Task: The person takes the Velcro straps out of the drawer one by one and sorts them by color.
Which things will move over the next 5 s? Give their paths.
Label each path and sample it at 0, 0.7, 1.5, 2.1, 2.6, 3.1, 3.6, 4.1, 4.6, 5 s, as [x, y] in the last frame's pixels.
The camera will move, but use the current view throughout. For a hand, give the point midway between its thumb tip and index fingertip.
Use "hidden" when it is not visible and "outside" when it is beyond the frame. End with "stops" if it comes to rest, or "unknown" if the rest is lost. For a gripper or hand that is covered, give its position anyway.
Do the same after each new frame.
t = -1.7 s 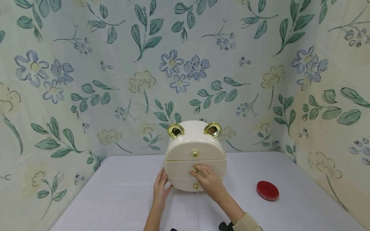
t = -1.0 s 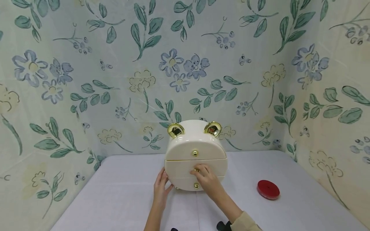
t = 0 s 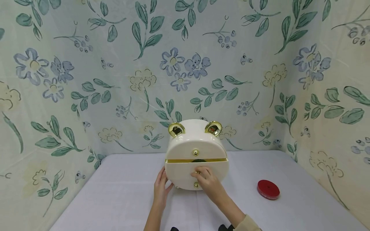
cream rectangular drawer with gold knob: [197, 171] [197, 174] [198, 177] [199, 181] [198, 183] stops
right hand: [198, 176] [198, 182] [199, 191] [200, 198] [199, 203] [200, 209] [199, 212] [199, 210] [202, 188] [201, 176]

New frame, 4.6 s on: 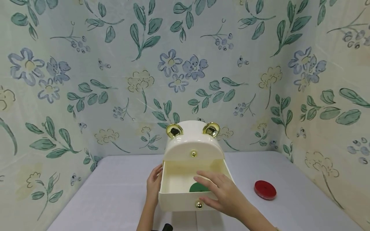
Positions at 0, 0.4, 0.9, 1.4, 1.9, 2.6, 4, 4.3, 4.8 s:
green Velcro strap roll: [199, 188] [199, 188] [199, 188] [199, 188] [200, 187] [200, 187] [205, 176] [208, 173] [220, 170]
right hand: [200, 189] [199, 177] [200, 176] [201, 188] [201, 192] [201, 196] [205, 181] [208, 178] [220, 175]

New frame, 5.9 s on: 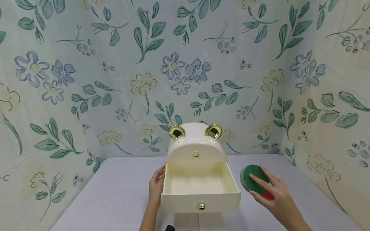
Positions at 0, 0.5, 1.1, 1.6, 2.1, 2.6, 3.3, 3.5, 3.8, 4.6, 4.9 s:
green Velcro strap roll: [254, 180] [272, 186] [283, 203] [283, 209] [280, 212] stops
right hand: [253, 187] [270, 193] [278, 204] [282, 209] [278, 214] [278, 214] [278, 214] [278, 214] [277, 214] [278, 203] [273, 201]

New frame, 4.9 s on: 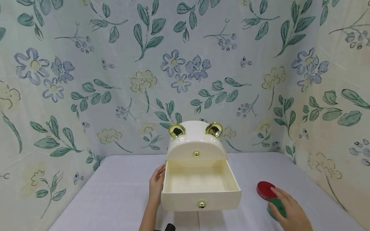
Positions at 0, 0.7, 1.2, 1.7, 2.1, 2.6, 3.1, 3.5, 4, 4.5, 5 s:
cream rectangular drawer with gold knob: [200, 185] [200, 185] [200, 185] [200, 185] [200, 185] [200, 186] [200, 185] [201, 185] [200, 183] [199, 179] [198, 175]
right hand: [274, 199] [261, 193] [239, 203] [223, 213] [218, 217] [214, 219] [212, 218] [212, 215] [211, 210] [210, 201] [207, 191]

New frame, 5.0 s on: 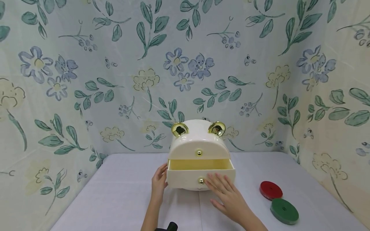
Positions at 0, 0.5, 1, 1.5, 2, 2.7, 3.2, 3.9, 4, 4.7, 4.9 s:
right hand: [210, 191] [209, 185] [208, 181] [208, 179] [207, 180] [201, 189] [200, 191] [201, 187] stops

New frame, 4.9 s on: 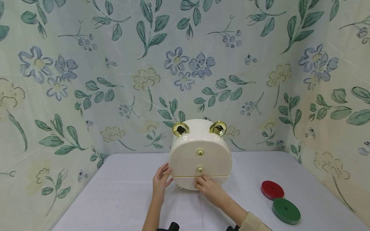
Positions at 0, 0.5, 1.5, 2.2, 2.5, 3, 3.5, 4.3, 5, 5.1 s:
cream curved drawer with gold knob: [201, 184] [201, 184] [202, 191] [204, 198] [204, 201] stops
right hand: [202, 188] [202, 190] [204, 202] [204, 221] [205, 226] outside [196, 222] [199, 203] [202, 211] [202, 210]

